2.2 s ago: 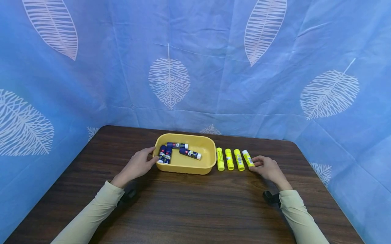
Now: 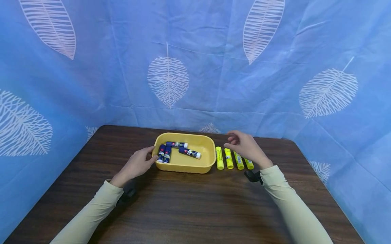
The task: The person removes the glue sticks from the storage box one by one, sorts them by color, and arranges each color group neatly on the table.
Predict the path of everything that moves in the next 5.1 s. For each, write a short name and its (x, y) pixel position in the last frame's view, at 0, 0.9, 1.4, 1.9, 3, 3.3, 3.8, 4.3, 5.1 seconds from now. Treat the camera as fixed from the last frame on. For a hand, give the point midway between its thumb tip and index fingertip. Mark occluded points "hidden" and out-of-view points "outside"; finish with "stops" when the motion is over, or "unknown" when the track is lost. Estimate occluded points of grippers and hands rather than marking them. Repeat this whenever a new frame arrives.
blue glue stick: (190, 153) (190, 153) (190, 153) (190, 152) (236, 143) (251, 152) (260, 172) (260, 180) (258, 183)
right hand: (230, 140) (202, 151) (200, 155) (198, 153) (243, 148) (259, 155) (268, 175) (268, 183) (265, 187)

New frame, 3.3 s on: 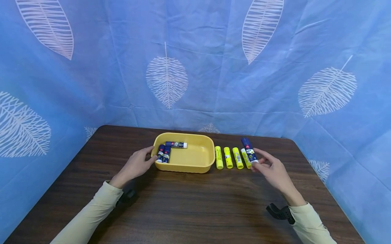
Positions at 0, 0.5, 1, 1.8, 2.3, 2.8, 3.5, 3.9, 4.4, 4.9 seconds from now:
blue glue stick: (250, 151) (259, 172) (260, 179) (257, 183) (258, 184) (258, 184) (258, 185) (250, 175) stops
right hand: (258, 155) (267, 174) (267, 182) (264, 186) (264, 187) (265, 187) (265, 187) (266, 184) (253, 160) (213, 148)

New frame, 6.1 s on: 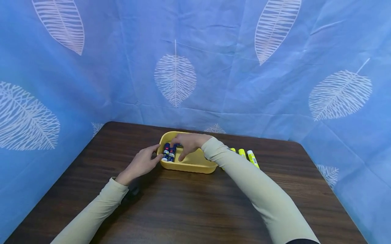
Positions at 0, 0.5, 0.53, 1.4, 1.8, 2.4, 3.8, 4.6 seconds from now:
blue glue stick: (172, 155) (173, 155) (173, 155) (179, 156) (180, 153) (193, 139) (250, 175) (253, 182)
right hand: (178, 153) (177, 158) (178, 158) (182, 158) (184, 153) (197, 139) (255, 173) (258, 180)

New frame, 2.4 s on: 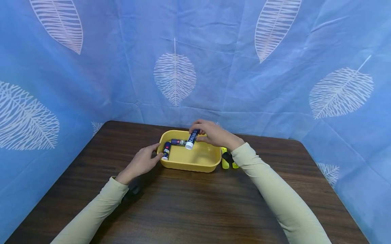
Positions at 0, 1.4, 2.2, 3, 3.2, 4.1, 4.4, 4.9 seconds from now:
blue glue stick: (192, 138) (251, 174) (254, 182) stops
right hand: (197, 138) (255, 172) (258, 179) (257, 182) (257, 182) (260, 189) (259, 189) (257, 190)

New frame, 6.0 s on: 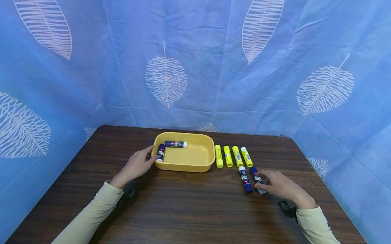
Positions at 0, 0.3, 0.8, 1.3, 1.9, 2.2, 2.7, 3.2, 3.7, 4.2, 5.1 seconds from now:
blue glue stick: (176, 144) (176, 144) (176, 144) (176, 144) (176, 144) (176, 144) (175, 144) (177, 146) (181, 150) (180, 152) (178, 145)
right hand: (259, 181) (258, 181) (259, 180) (252, 167) (201, 141) (190, 142) (186, 147) (183, 152) (190, 153) (184, 153) (183, 146)

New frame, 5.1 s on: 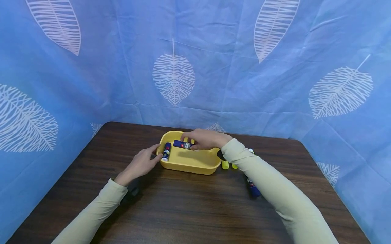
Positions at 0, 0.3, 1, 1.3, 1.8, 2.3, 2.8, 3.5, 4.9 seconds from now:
blue glue stick: (185, 145) (191, 141) (228, 151) (245, 160) (245, 175) (243, 180) stops
right hand: (189, 146) (196, 142) (232, 152) (248, 163) (251, 176) (248, 181) (246, 186) (250, 190) (245, 188)

